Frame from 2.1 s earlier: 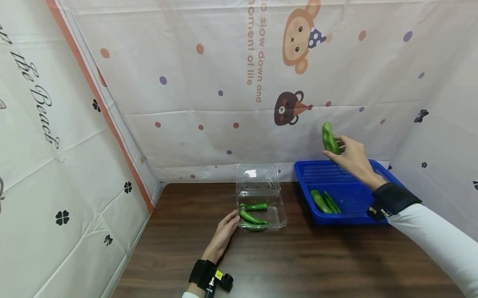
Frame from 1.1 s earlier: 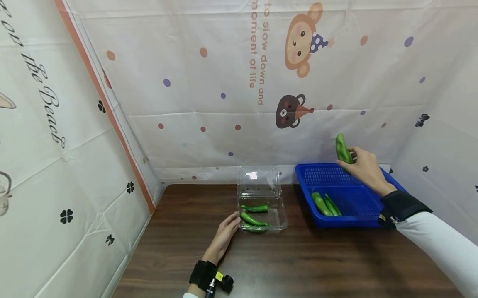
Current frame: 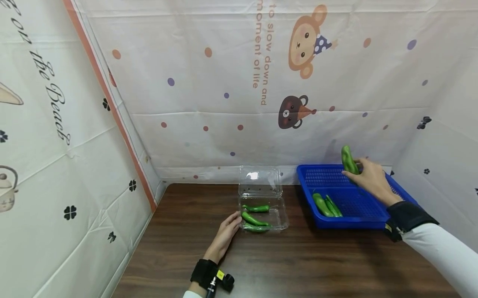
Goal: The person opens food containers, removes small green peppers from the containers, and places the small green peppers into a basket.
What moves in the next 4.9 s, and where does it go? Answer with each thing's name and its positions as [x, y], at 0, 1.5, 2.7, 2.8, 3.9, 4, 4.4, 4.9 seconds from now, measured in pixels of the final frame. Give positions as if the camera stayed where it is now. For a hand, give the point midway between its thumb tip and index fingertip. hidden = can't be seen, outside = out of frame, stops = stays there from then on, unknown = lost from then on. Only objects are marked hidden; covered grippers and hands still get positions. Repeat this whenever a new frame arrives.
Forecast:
bunch of green peppers: [350, 161] [341, 178] [329, 190] [329, 190] [326, 199] stops
right hand: [352, 167] [345, 185] [334, 197] [334, 196] [334, 203] stops

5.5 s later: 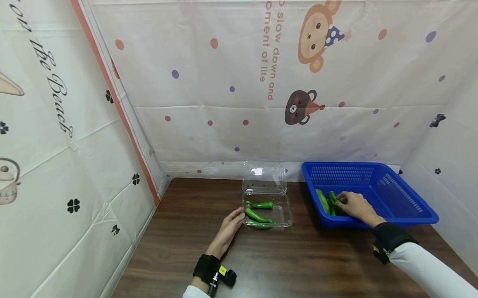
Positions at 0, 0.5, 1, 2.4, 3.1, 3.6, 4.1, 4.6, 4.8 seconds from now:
right hand: [342, 203] [342, 199] [336, 186] [318, 164] [302, 165] [298, 166] [296, 170] [292, 170] [289, 173]

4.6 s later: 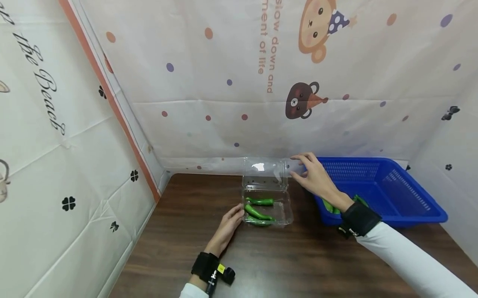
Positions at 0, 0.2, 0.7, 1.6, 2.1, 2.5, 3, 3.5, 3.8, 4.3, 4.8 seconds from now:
curved green pepper: [256, 214] [256, 214] [256, 214] [256, 214] [256, 214] [256, 214] [253, 212] [255, 211] [255, 208] [256, 205] [261, 197]
right hand: [293, 166] [289, 170] [283, 173] [266, 192] [257, 207] [257, 207] [255, 214] [257, 213] [256, 210] [257, 206] [262, 199]

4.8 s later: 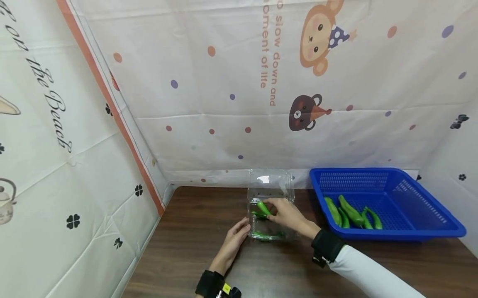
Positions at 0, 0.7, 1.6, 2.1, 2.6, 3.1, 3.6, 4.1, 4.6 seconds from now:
curved green pepper: [266, 209] [275, 197] [288, 178] [290, 175] [296, 173] [297, 172] [303, 168] [315, 167] [324, 166]
right hand: [267, 212] [277, 199] [291, 180] [294, 177] [299, 175] [300, 175] [307, 169] [319, 168] [328, 167]

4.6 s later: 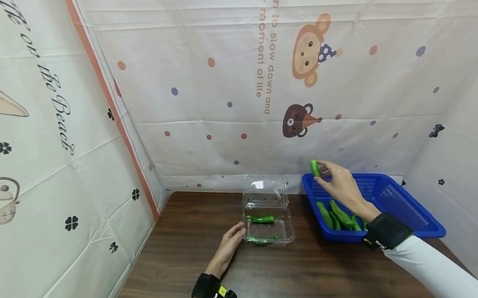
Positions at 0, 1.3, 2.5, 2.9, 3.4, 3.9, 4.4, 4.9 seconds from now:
curved green pepper: [315, 170] [335, 173] [341, 186] [341, 190] [339, 198] [338, 206] [335, 211] [334, 213]
right hand: [319, 171] [340, 174] [345, 189] [345, 193] [345, 200] [346, 209] [344, 215] [342, 218]

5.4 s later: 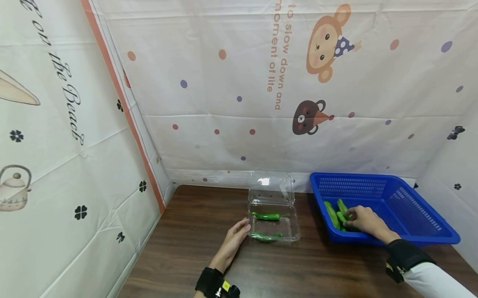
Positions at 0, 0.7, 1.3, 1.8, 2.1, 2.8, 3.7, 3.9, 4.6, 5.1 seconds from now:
right hand: [349, 222] [360, 204] [342, 173] [326, 169] [316, 172] [300, 184] [286, 206] [285, 207] [274, 220] [272, 225]

